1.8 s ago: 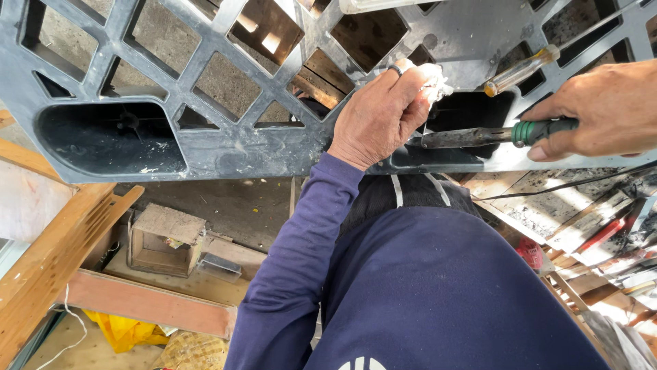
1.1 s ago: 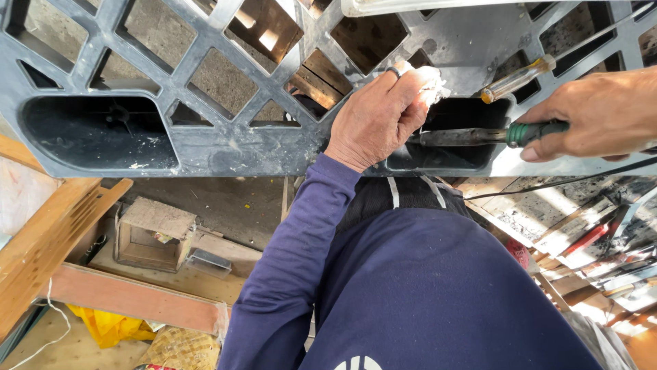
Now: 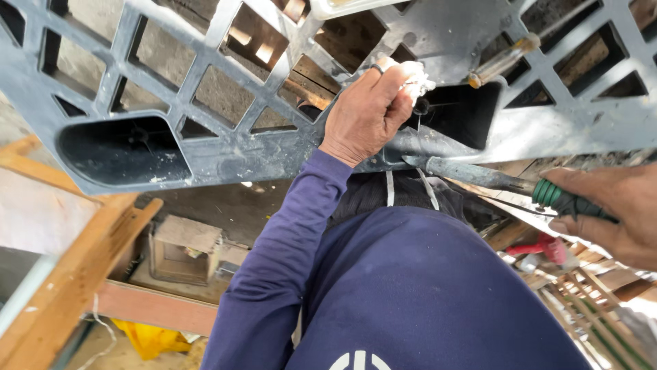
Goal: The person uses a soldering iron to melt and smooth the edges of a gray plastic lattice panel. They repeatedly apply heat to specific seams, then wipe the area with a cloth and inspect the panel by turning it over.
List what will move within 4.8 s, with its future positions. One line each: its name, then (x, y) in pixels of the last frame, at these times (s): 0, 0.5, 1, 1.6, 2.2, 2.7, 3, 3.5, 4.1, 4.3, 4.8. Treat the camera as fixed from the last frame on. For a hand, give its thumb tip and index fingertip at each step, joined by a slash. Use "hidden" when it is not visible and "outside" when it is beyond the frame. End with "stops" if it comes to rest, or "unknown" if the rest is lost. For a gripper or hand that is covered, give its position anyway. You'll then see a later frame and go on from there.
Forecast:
green-handled soldering iron: (518, 186) (444, 215) (392, 213) (413, 183) (424, 165) (473, 132) (511, 112) (577, 121) (620, 90) (636, 105) (636, 105)
small crumpled white cloth: (416, 79) (443, 105) (437, 125) (427, 154) (424, 161) (508, 142) (586, 123) (589, 129) (611, 119) (649, 118) outside
left hand: (408, 96)/(408, 75) (427, 114)/(442, 94) (421, 132)/(439, 116) (417, 162)/(426, 140) (420, 163)/(425, 152) (503, 146)/(504, 133) (571, 152)/(584, 103) (578, 138)/(580, 128) (599, 132)/(595, 123) (638, 126)/(635, 109) outside
right hand: (552, 228)/(545, 182) (467, 274)/(489, 231) (413, 281)/(443, 251) (430, 254)/(463, 229) (455, 231)/(478, 205) (527, 191)/(550, 167) (575, 171)/(597, 149) (637, 152)/(655, 147) outside outside outside

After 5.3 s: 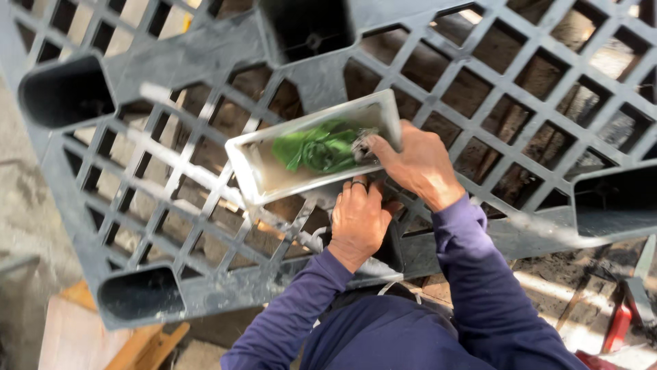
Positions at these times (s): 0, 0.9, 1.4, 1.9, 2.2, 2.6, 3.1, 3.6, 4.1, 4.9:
gray plastic lattice panel: (318, 72) (318, 72) (318, 72) (318, 72) (318, 72) (318, 72) (318, 72) (318, 72) (318, 72) (376, 151)
small crumpled white cloth: (363, 147) (585, 164) outside outside outside outside hidden hidden hidden hidden
translucent plastic tub with green rag: (313, 147) (603, 130) outside outside outside stops
yellow-handled screwdriver: (440, 230) (510, 209) (615, 168) outside outside outside outside outside outside outside
short dark plastic strip: (639, 296) (639, 296) (639, 296) (639, 296) (639, 296) (639, 296) outside outside outside outside
left hand: (390, 203)/(381, 184) (496, 232)/(512, 210) outside/(646, 181) outside outside outside outside outside outside (496, 241)/(489, 224)
right hand: (377, 141)/(389, 126) (642, 204)/(620, 188) outside outside outside outside outside outside outside (501, 208)/(503, 191)

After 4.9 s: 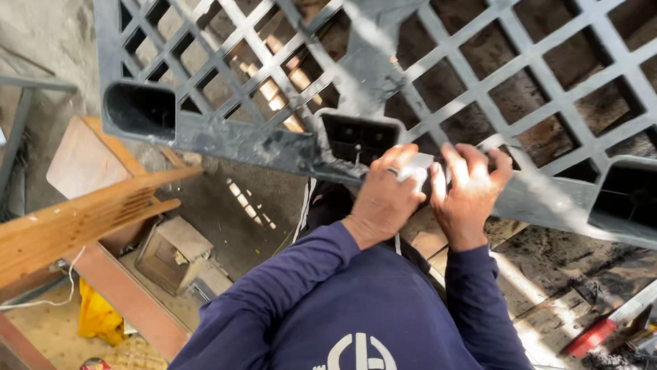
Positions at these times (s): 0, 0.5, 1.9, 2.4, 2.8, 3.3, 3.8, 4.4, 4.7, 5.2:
gray plastic lattice panel: (370, 72) (327, 57) (306, 62) (253, 56) (280, 26) (332, 58) (315, 16) (308, 34) (312, 41) (303, 89)
left hand: (417, 190)/(418, 171) (287, 176)/(290, 176) (71, 153)/(124, 162) (186, 124)/(206, 125) (151, 100)/(168, 101) (207, 39)/(178, 32) (363, 155)/(371, 138) (404, 183)/(393, 168) (384, 194)/(374, 181) (366, 200)/(361, 180)
right hand: (437, 165)/(446, 149) (390, 144)/(410, 124) (355, 159)/(368, 151) (382, 136)/(386, 147) (326, 142)/(347, 139) (276, 161)/(310, 146) (393, 170)/(408, 161) (460, 183)/(471, 188) (450, 199)/(454, 198) (427, 225)/(424, 213)

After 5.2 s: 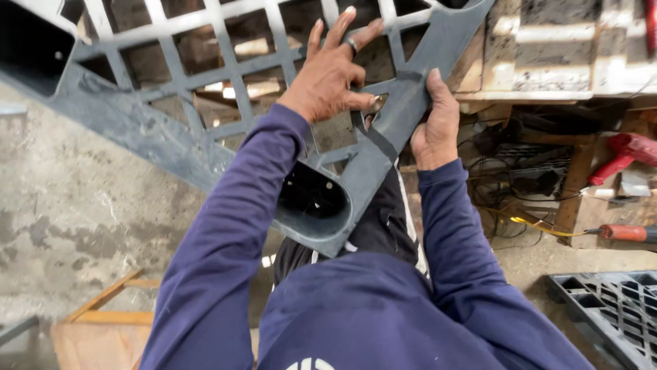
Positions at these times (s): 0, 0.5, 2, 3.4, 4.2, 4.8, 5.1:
gray plastic lattice panel: (226, 72) (219, 68) (250, 16) outside outside outside outside
left hand: (371, 106)/(348, 97) (310, 155)/(300, 141) (321, 202)/(317, 172) (432, 93)/(421, 32) (371, 47)/(338, 5) (400, 41)/(360, 4) (389, 59)/(353, 19)
right hand: (435, 74)/(421, 70) (365, 133)/(360, 124) (406, 103)/(415, 69) (444, 19)/outside outside outside outside

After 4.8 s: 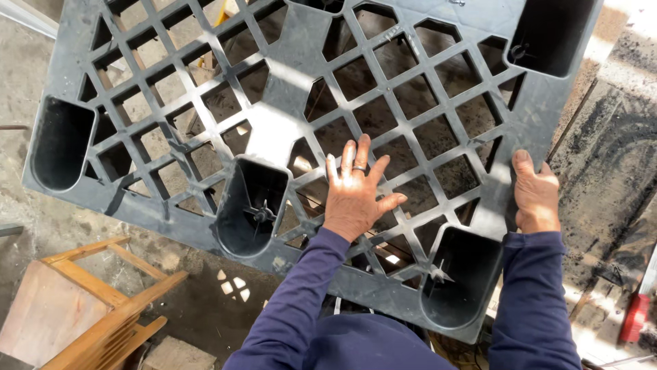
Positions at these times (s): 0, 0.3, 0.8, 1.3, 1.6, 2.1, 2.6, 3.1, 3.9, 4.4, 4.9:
gray plastic lattice panel: (303, 103) (310, 114) (341, 123) (317, 107) (332, 89) (350, 73) (381, 43) (378, 27) (348, 104) (318, 117) (294, 121)
left hand: (403, 200)/(384, 159) (388, 209)/(374, 167) (386, 203)/(371, 157) (394, 238)/(413, 193) (389, 235)/(413, 194) (389, 233)/(416, 191) (392, 227)/(419, 187) (381, 221)/(390, 187) (298, 221)/(274, 212) (238, 188)/(217, 174) (358, 236)/(353, 203)
right hand: (520, 155)/(531, 159) (501, 185)/(512, 192) (468, 225)/(459, 220) (356, 227)/(353, 208) (350, 225)/(348, 206) (362, 231)/(355, 219) (547, 175)/(547, 161) (606, 130)/(574, 115) (396, 241)/(370, 234) (378, 241)/(397, 213) (373, 227)/(381, 206)

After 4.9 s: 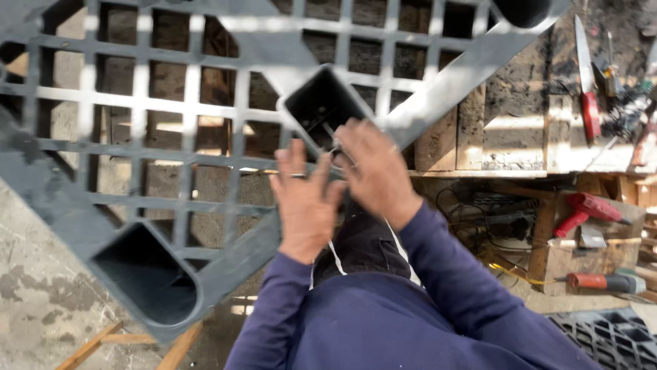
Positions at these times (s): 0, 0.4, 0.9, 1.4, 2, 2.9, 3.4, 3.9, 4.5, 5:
gray plastic lattice panel: (216, 103) (202, 100) (212, 105) (247, 125) (292, 133) (265, 90) (273, 74) (282, 63) (271, 32) (264, 43)
left hand: (335, 187)/(314, 159) (308, 229)/(284, 216) (264, 249)/(232, 219) (368, 226)/(353, 168) (360, 251)/(356, 227) (194, 252)/(183, 241) (112, 258)/(137, 236) (152, 340)/(161, 297) (222, 311)/(227, 281) (333, 296)/(333, 299)
right hand: (344, 170)/(341, 148) (345, 178)/(355, 143) (355, 237)/(352, 189) (373, 217)/(364, 180) (425, 210)/(435, 173) (236, 238)/(205, 214) (238, 239)/(209, 217) (356, 203)/(335, 183) (356, 207)/(350, 169) (377, 244)/(386, 241)

